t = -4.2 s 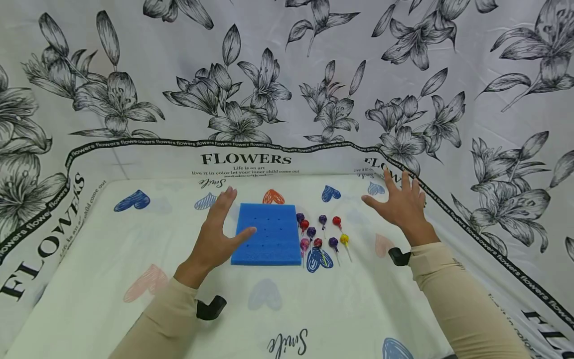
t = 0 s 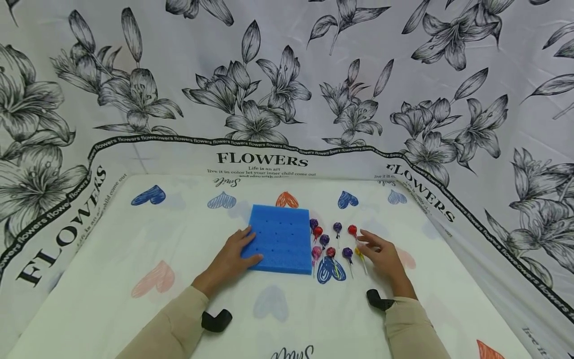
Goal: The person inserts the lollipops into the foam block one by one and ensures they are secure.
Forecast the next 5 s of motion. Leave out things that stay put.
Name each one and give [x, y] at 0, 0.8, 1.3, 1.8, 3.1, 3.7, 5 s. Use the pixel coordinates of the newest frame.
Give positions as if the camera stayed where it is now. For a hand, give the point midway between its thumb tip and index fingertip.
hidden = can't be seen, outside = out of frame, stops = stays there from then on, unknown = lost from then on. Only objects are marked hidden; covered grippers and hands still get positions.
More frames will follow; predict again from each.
yellow lollipop: [360, 252] [359, 255] [367, 241] [370, 221] [310, 183] [289, 183] [268, 208]
right hand: [354, 239] [352, 249] [361, 238] [365, 219] [305, 183] [283, 184] [260, 207]

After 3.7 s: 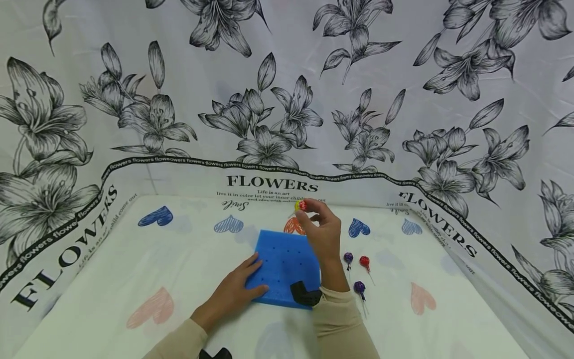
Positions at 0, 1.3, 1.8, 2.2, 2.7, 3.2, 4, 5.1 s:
yellow lollipop: [300, 206] [277, 231] [275, 236] stops
right hand: [294, 206] [269, 230] [267, 235] [266, 236] [271, 230] [282, 217] [331, 209] [383, 224]

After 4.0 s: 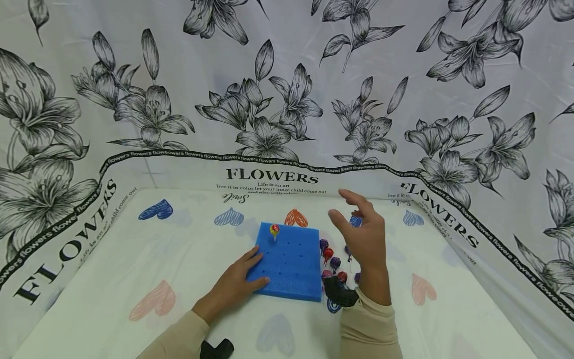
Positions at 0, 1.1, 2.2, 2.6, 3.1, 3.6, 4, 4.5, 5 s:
red lollipop: [365, 253] [365, 253] [365, 253] [366, 253] [369, 248] [376, 238] [380, 232] [393, 220] [408, 216]
right hand: [331, 202] [384, 217] [361, 239] [359, 244] [361, 244] [369, 235] [373, 230] [387, 219] [401, 216]

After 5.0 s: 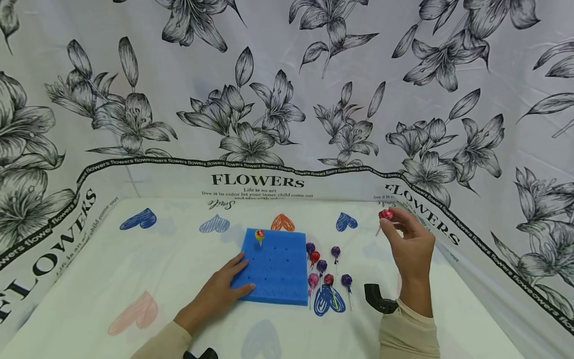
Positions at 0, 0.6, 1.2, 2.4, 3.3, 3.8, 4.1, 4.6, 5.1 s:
red lollipop: [386, 215] [383, 218] [355, 214] [309, 204] [285, 218] [279, 229] [278, 233] [277, 237] [276, 238]
right hand: [381, 216] [381, 220] [352, 216] [303, 206] [278, 218] [272, 229] [270, 233] [269, 238] [272, 232]

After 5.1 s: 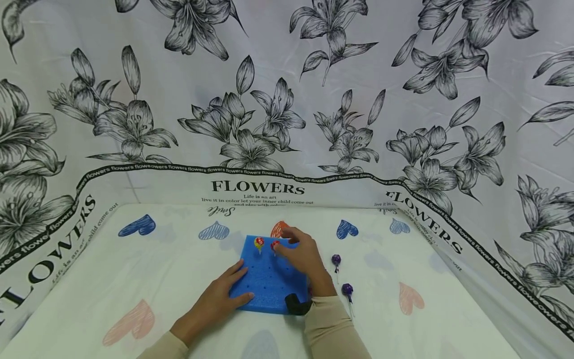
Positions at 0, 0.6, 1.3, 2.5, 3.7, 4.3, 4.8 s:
purple lollipop: [336, 259] [336, 259] [336, 259] [336, 259] [352, 242] [368, 226] [376, 217]
right hand: [272, 239] [298, 219] [371, 213] [335, 242] [347, 237] [363, 222] [370, 214]

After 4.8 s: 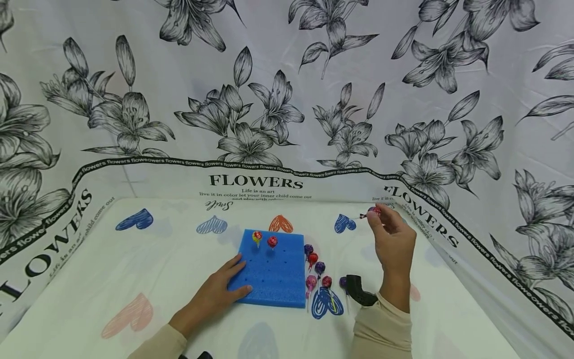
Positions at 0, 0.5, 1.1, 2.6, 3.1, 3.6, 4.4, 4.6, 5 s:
purple lollipop: [374, 211] [369, 206] [349, 203] [303, 217] [293, 228] [289, 235] [285, 240] stops
right hand: [368, 209] [365, 206] [346, 203] [295, 217] [285, 228] [281, 234] [277, 239] [280, 236] [293, 224]

